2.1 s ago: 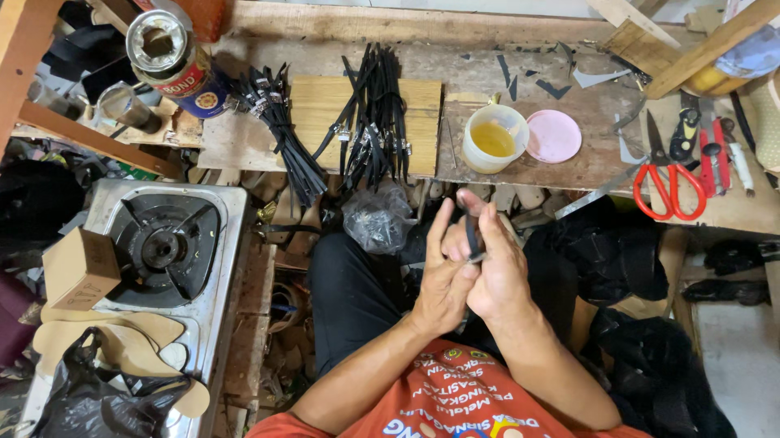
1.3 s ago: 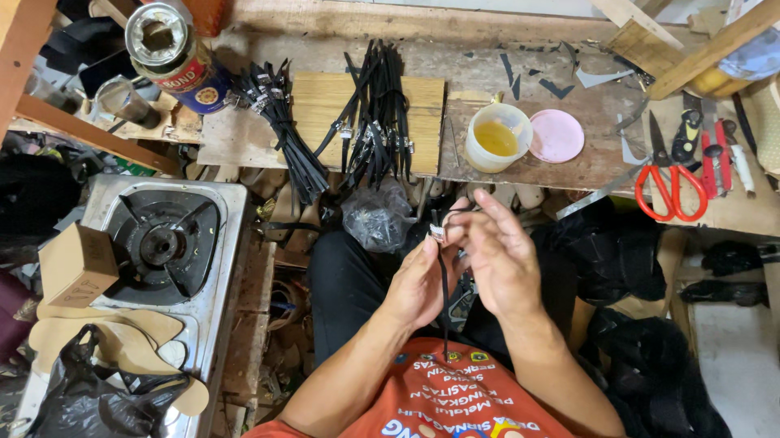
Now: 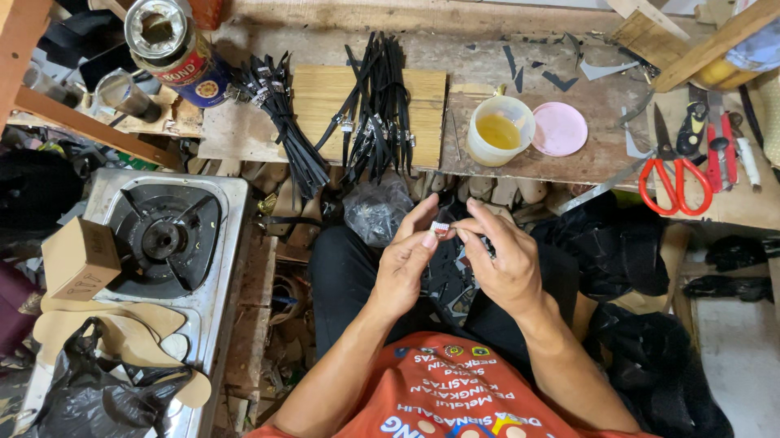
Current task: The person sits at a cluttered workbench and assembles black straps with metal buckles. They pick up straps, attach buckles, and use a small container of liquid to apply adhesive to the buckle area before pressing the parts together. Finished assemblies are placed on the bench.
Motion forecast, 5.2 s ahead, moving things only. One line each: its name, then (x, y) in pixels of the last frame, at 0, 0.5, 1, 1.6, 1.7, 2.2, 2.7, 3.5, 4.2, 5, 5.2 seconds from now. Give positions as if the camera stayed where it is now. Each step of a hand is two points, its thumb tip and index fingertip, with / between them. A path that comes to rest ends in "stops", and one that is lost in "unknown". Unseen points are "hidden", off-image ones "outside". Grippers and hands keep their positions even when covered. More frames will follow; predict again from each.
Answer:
black strap with metal buckle: (439, 230) (441, 230) (421, 227) (453, 244) (457, 240) (430, 221) (412, 217) (362, 208) (412, 225) (441, 232) (449, 239)
left hand: (432, 238)/(453, 235) (434, 241)/(456, 236) (413, 230)/(437, 233) (446, 251)/(456, 246) (440, 246)/(458, 248) (428, 227)/(425, 225) (397, 208)/(403, 193) (351, 192)/(356, 186) (419, 218)/(420, 210) (442, 231)/(446, 219) (447, 244)/(451, 230)
right hand: (465, 232)/(475, 202) (467, 231)/(474, 212) (516, 231)/(524, 208) (459, 234)/(474, 187) (462, 230)/(477, 181) (457, 233)/(473, 186) (453, 259)/(456, 218) (479, 241)/(485, 212) (479, 168)/(498, 142) (463, 228)/(459, 201) (459, 224)/(462, 196)

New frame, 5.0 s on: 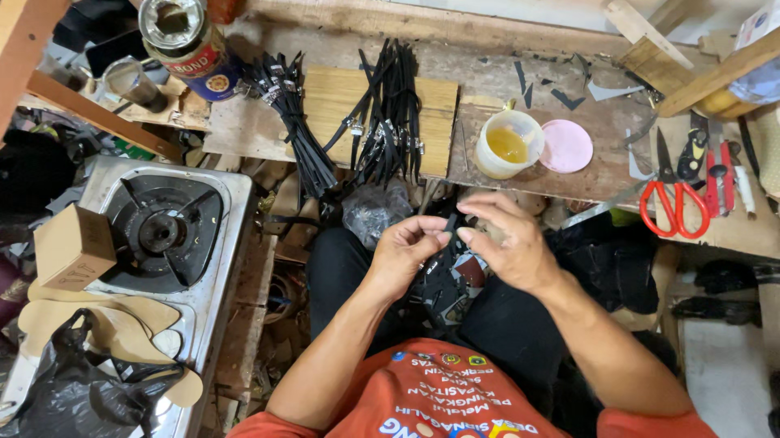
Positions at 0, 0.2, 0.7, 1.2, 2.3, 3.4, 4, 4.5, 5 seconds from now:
black strap with metal buckle: (444, 240) (451, 247) (430, 255) (432, 248) (436, 262) (439, 267) (417, 229) (432, 210) (412, 192)
left hand: (445, 239)/(448, 227) (449, 252)/(453, 239) (437, 248)/(443, 236) (437, 244)/(441, 228) (437, 257)/(450, 229) (440, 260)/(454, 233) (404, 208)/(405, 190) (440, 259)/(449, 255) (432, 246)/(440, 234)
right hand: (466, 237)/(464, 211) (463, 233)/(467, 205) (484, 170)/(506, 141) (500, 195)/(502, 188) (472, 242)/(466, 223) (475, 242)/(462, 224) (427, 274)/(443, 224) (447, 229)/(462, 183) (505, 164)/(518, 157)

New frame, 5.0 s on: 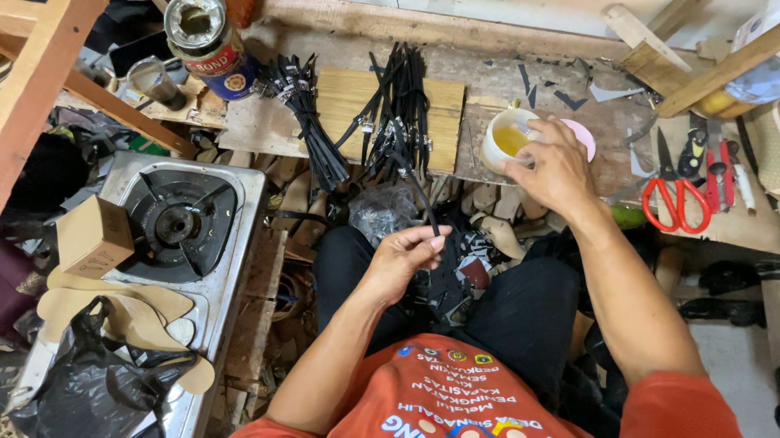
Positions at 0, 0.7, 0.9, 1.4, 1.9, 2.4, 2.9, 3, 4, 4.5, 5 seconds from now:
black strap with metal buckle: (418, 192) (433, 212) (432, 212) (435, 206) (437, 207) (492, 204) (654, 133) (662, 122) (646, 120) (646, 120) (648, 134)
round pink lid: (578, 140) (578, 140) (578, 140) (578, 140) (578, 140) (578, 140) (578, 140) (578, 140) (572, 116) (510, 108) (510, 108)
left hand: (437, 244)/(446, 233) (437, 221)/(445, 214) (437, 222)/(445, 214) (440, 227)/(450, 220) (440, 224)/(450, 216) (477, 269)/(483, 263) (451, 273)/(456, 266) (449, 274)/(453, 267) (425, 274)/(431, 269) (420, 271)/(427, 268) (429, 272)/(435, 268)
right hand: (509, 165)/(521, 158) (471, 276)/(451, 265) (467, 273)/(446, 263) (468, 273)/(450, 266) (468, 280)/(456, 283) (488, 248)/(499, 214) (649, 126)/(682, 91) (646, 126)/(680, 92) (553, 138)/(586, 90) (534, 114)/(560, 82) (642, 151)/(645, 129)

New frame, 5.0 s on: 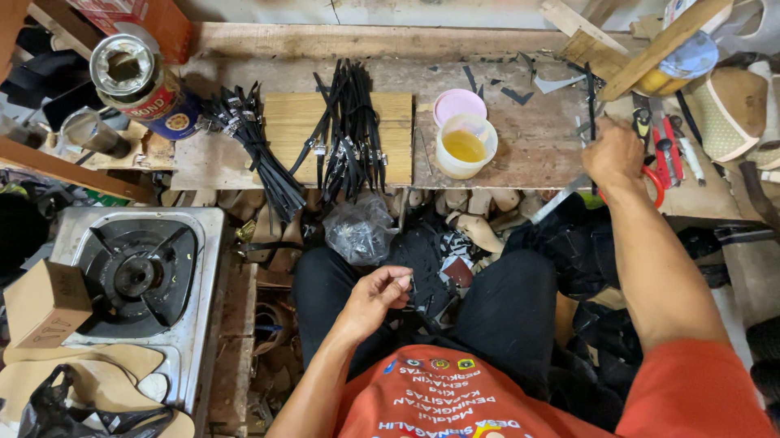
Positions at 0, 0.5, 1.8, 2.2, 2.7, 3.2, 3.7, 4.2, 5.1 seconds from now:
black strap with metal buckle: (317, 134) (317, 134) (318, 132) (321, 140) (322, 147) (312, 152) (279, 151) (318, 219) (424, 254)
left hand: (405, 281)/(411, 276) (391, 266)/(395, 259) (307, 137)/(303, 132) (312, 135)/(304, 133) (322, 144)/(315, 138) (303, 145)/(315, 131) (279, 141)/(267, 119) (313, 211)/(320, 212) (422, 257)/(423, 241)
right hand: (593, 134)/(593, 112) (591, 154)/(592, 135) (492, 233)/(490, 213) (481, 242)/(480, 220) (464, 252)/(460, 230) (466, 253)/(461, 231) (434, 249)/(431, 223) (440, 260)/(437, 233) (430, 249)/(434, 208)

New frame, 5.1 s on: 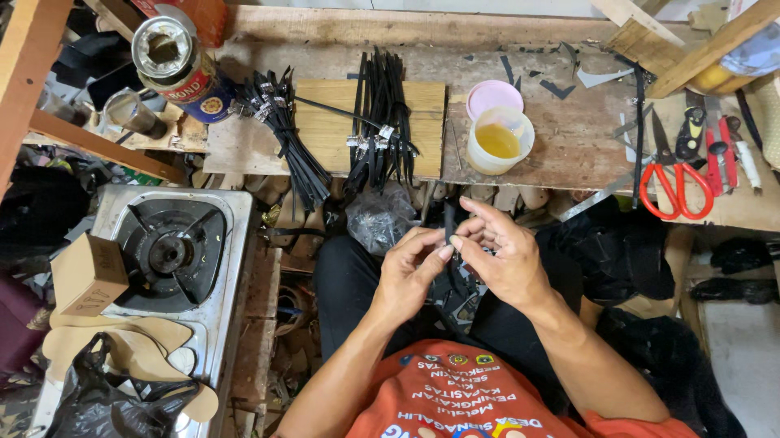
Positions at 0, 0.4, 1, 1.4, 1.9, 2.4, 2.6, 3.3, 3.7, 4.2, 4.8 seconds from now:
black strap with metal buckle: (450, 249) (448, 253) (448, 254) (446, 247) (443, 254) (435, 266) (436, 269) (430, 266) (435, 270) (432, 278) (425, 281)
left hand: (448, 252)/(449, 235) (444, 248)/(445, 244) (450, 257)/(449, 256) (438, 245)/(443, 243) (441, 255)/(437, 255) (439, 255)/(442, 241) (438, 254)/(436, 248) (437, 244)/(442, 222) (441, 249)/(448, 225) (440, 255)/(448, 227) (435, 262)/(443, 227)
right hand: (456, 244)/(463, 202) (459, 240)/(460, 203) (452, 240)/(455, 194) (454, 233)/(458, 187) (449, 238)/(452, 191) (487, 156)/(501, 128) (478, 170)/(503, 146) (477, 238)/(469, 215) (458, 248)/(450, 218) (481, 222)/(461, 208) (480, 209)/(471, 188)

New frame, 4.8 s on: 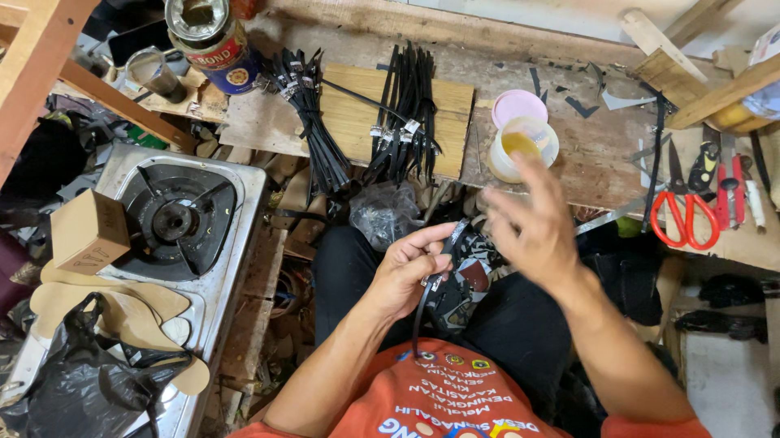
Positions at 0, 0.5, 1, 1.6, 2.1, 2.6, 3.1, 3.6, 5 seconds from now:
black strap with metal buckle: (433, 280) (433, 277) (433, 278) (439, 274) (450, 234) (481, 241) (486, 230) (492, 217) (465, 184)
left hand: (445, 262)/(456, 229) (443, 259)/(453, 225) (446, 256)/(457, 223) (453, 252)/(461, 216) (455, 218)/(430, 172) unknown
right hand: (496, 215)/(491, 193) (515, 169)/(530, 167) (484, 226)/(474, 200) (497, 226)/(479, 207) (450, 273)/(483, 217) (478, 270)/(518, 222) (506, 255)/(558, 215) (498, 209)/(556, 161) (494, 194)/(499, 156)

